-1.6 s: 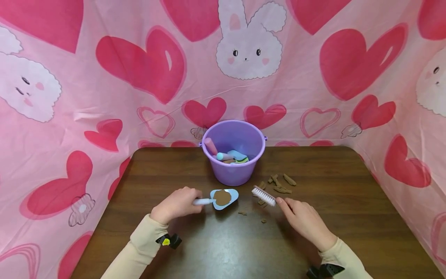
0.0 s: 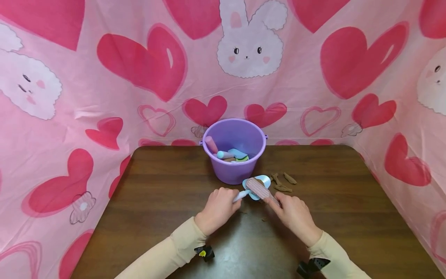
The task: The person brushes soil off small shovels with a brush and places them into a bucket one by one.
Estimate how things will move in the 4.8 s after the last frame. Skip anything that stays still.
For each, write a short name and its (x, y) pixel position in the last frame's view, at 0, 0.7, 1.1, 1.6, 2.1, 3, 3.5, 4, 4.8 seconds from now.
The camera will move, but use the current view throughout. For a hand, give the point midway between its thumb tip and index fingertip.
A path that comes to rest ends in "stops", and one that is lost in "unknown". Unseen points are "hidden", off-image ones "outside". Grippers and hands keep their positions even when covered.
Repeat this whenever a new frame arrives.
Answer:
pink scrub brush: (263, 193) (261, 192) (264, 190) (264, 187) (266, 187) (268, 185) (266, 186) (267, 186) (278, 180)
right hand: (272, 206) (272, 205) (274, 204) (274, 202) (276, 202) (279, 200) (279, 200) (278, 200) (285, 196)

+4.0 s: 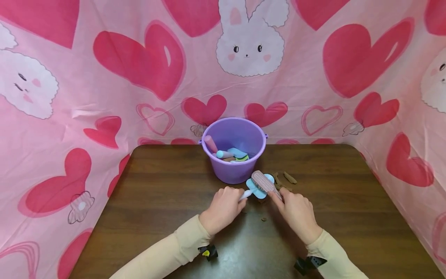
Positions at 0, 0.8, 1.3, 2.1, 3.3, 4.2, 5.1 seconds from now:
pink scrub brush: (267, 186) (278, 181) (265, 185) (267, 185) (278, 181) (273, 191) (275, 192)
right hand: (278, 201) (285, 196) (277, 201) (281, 198) (288, 196) (281, 204) (282, 203)

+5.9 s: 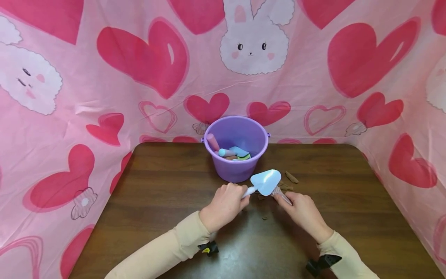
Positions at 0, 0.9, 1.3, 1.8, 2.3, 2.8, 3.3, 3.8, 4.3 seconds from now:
pink scrub brush: (277, 191) (277, 191) (283, 185) (275, 192) (279, 188) (279, 189) (284, 184) (281, 188) (278, 191)
right hand: (282, 203) (284, 203) (289, 200) (281, 204) (284, 201) (284, 199) (290, 197) (286, 199) (283, 201)

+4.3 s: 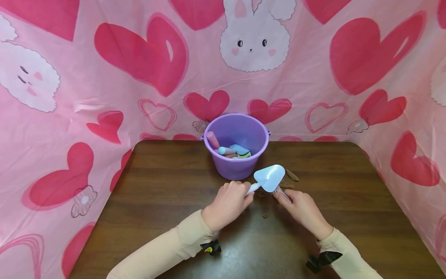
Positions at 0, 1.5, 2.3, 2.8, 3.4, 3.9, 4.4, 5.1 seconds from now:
light blue toy shovel: (265, 181) (263, 184) (252, 166) (240, 145) (243, 153) stops
pink scrub brush: (278, 190) (286, 178) (277, 189) (273, 200) (275, 202) (283, 195) (310, 197) (312, 203)
left hand: (249, 197) (246, 200) (234, 184) (229, 153) (237, 152) (223, 162) (210, 182) (205, 192)
right hand: (283, 200) (295, 193) (291, 202) (292, 210) (290, 213) (295, 209) (318, 210) (322, 221)

